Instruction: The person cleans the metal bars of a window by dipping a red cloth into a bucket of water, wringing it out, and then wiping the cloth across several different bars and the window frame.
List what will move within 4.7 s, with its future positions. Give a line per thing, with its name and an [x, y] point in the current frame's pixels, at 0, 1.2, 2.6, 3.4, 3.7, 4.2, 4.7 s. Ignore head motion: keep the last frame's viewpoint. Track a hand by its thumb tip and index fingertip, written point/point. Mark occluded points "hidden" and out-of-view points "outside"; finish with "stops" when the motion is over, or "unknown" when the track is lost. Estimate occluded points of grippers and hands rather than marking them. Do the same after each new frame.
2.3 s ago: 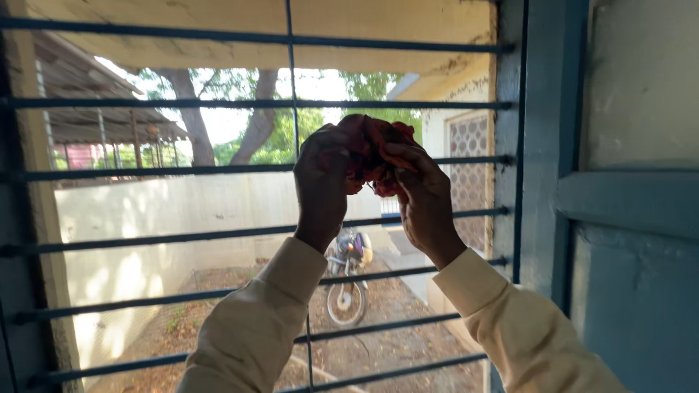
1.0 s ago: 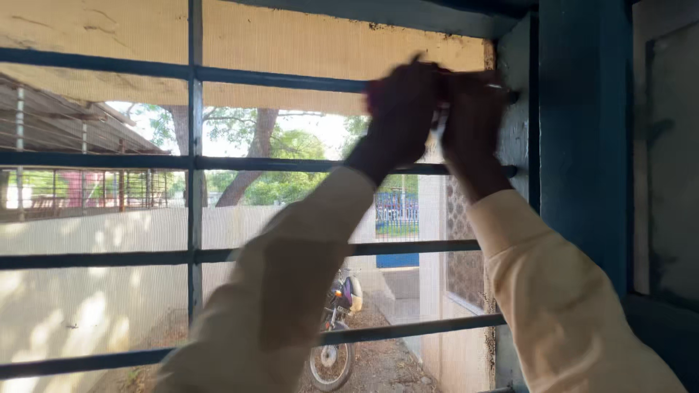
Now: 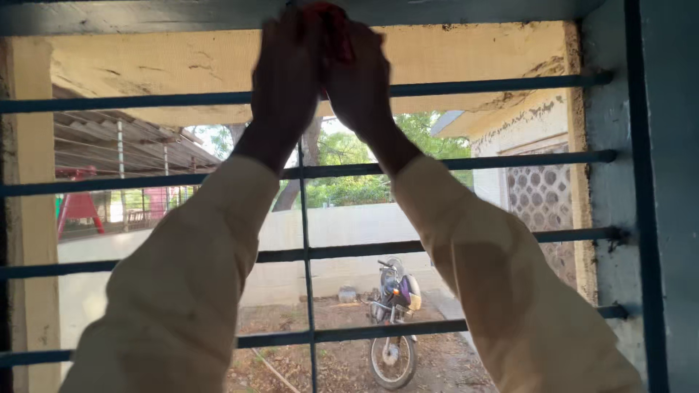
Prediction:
red cloth: [325, 31] [429, 2] [534, 20] [498, 46] [465, 38] [380, 53] [526, 39]
left hand: [321, 63]/[320, 32] [417, 50]/outside [514, 73]/[544, 15] [474, 96]/[491, 64] [382, 83]/[382, 47] [330, 78]/[327, 65] [370, 94]/[372, 79]
right hand: [324, 49]/[325, 27] [440, 10]/outside [530, 64]/[521, 59] [495, 67]/[500, 49] [431, 40]/[434, 37] [345, 69]/[335, 60] [548, 22]/[546, 20]

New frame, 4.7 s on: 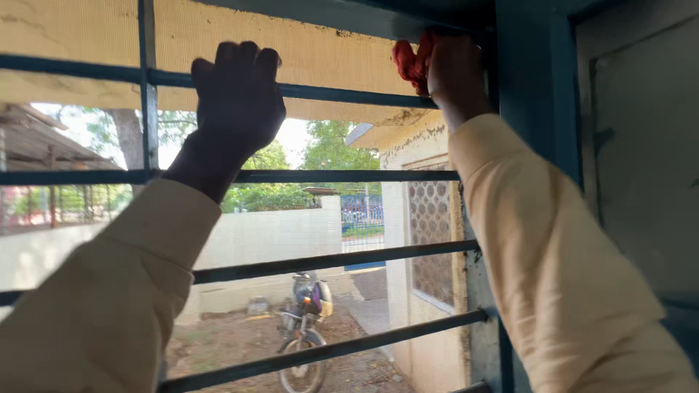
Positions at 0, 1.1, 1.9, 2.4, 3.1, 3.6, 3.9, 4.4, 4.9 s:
red cloth: [422, 61] [288, 36] [341, 65] [181, 93] [366, 115] [470, 122] [468, 158] [474, 167] [449, 75]
left hand: [263, 87]/[266, 70] [295, 90]/[288, 77] [346, 86]/[337, 73] [181, 76]/[151, 33] [352, 98]/[350, 79] [459, 138]/[454, 120] [452, 190]/[446, 180] [453, 176]/[445, 166] [435, 142]/[436, 99]
right hand: [440, 49]/[438, 47] [290, 49]/[290, 45] [342, 63]/[336, 40] [191, 101]/[193, 61] [358, 93]/[354, 70] [455, 108]/[464, 83] [461, 166]/[464, 156] [461, 152]/[469, 143] [457, 57]/[457, 47]

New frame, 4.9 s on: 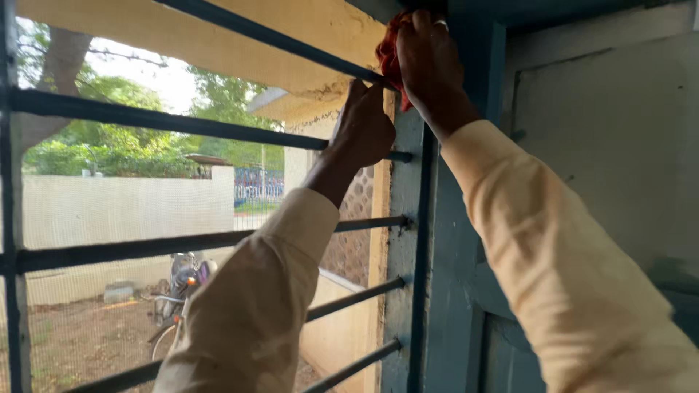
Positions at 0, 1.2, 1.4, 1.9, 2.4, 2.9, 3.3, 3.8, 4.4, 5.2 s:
red cloth: [398, 57] [395, 119] [398, 120] [397, 92] [382, 140] [400, 140] [400, 132] [403, 128] [396, 83] [398, 140]
left hand: [380, 121]/[385, 77] [360, 111]/[365, 78] [362, 112]/[367, 80] [377, 96]/[373, 91] [358, 113]/[374, 89] [365, 111]/[371, 82] [363, 113]/[372, 82] [369, 129]/[361, 89] [358, 129]/[343, 83] [371, 139]/[355, 111]
right hand: [407, 40]/[408, 30] [396, 127]/[388, 103] [399, 146]/[392, 111] [367, 126]/[381, 95] [380, 140]/[394, 124] [386, 117]/[412, 74] [392, 118]/[408, 108] [379, 149]/[380, 133] [352, 98]/[375, 60] [385, 149]/[394, 140]

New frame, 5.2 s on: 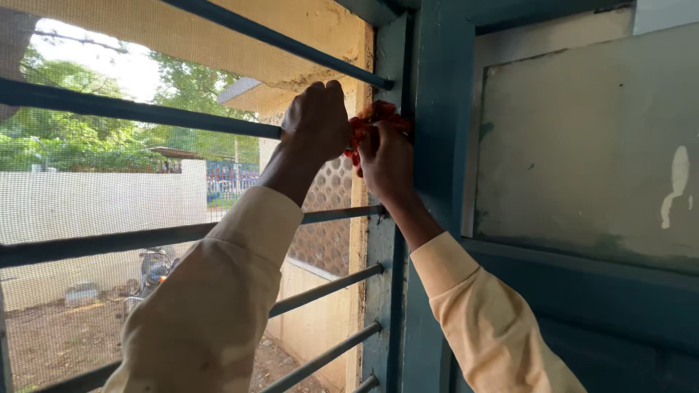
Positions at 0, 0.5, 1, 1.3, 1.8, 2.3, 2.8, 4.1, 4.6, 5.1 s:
red cloth: [374, 129] [383, 126] [377, 148] [378, 137] [325, 130] [25, 80] [355, 137] [40, 11] [29, 61] outside
left hand: [348, 129]/[331, 100] [366, 145]/[365, 123] [370, 150]/[374, 135] [363, 147]/[362, 134] [316, 139]/[309, 131] [10, 113]/outside [331, 149]/[335, 114] [43, 142]/[27, 22] outside/[17, 70] outside
right hand: [361, 138]/[369, 129] [376, 148]/[375, 131] [371, 164]/[373, 146] [354, 156]/[362, 126] [313, 137]/[311, 123] [41, 107]/[12, 34] [342, 138]/[348, 125] [30, 7]/outside [30, 51]/[36, 41] [16, 11]/outside

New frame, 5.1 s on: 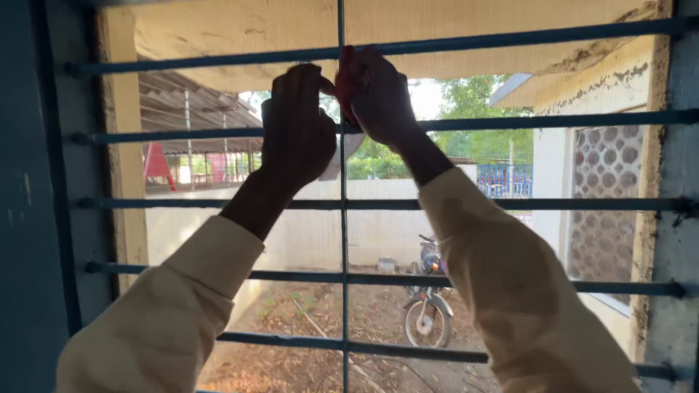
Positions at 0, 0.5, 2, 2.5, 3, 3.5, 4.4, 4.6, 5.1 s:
red cloth: [347, 90] [353, 141] [365, 110] [636, 94] [680, 127] [671, 172] [664, 161] [680, 184] [682, 139]
left hand: [319, 121]/[329, 88] [333, 141]/[347, 121] [370, 132]/[364, 96] [593, 102]/[582, 96] [684, 109]/[682, 80] [650, 193]/[651, 147] [653, 181]/[640, 154] [659, 210]/[661, 184] [694, 158]/[674, 126]
right hand: [357, 88]/[359, 73] [365, 149]/[353, 125] [377, 139]/[370, 110] [588, 140]/[596, 89] [653, 167]/[661, 111] [669, 224]/[653, 191] [683, 248]/[659, 200] [662, 270]/[658, 234] [690, 239]/outside

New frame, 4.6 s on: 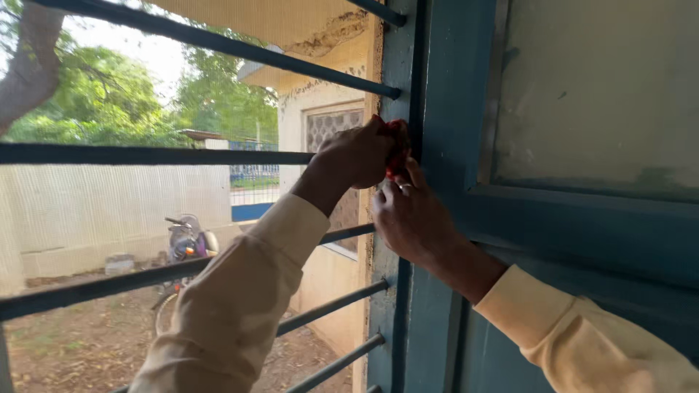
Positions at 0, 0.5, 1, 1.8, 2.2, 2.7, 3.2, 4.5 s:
red cloth: [395, 146] [391, 115] [393, 179] [364, 153] [350, 147] [133, 147] [102, 135] [242, 166]
left hand: [385, 167]/[384, 147] [397, 130]/[387, 104] [397, 177]/[399, 172] [386, 160]/[383, 144] [364, 180]/[367, 148] [123, 156]/[145, 123] [144, 164]/[156, 133] [231, 175]/[241, 137]
right hand: [388, 213]/[385, 186] [403, 187]/[408, 183] [396, 161]/[394, 123] [368, 187]/[397, 146] [358, 183]/[374, 152] [112, 181]/[102, 168] [150, 180]/[149, 170] [258, 185]/[263, 173]

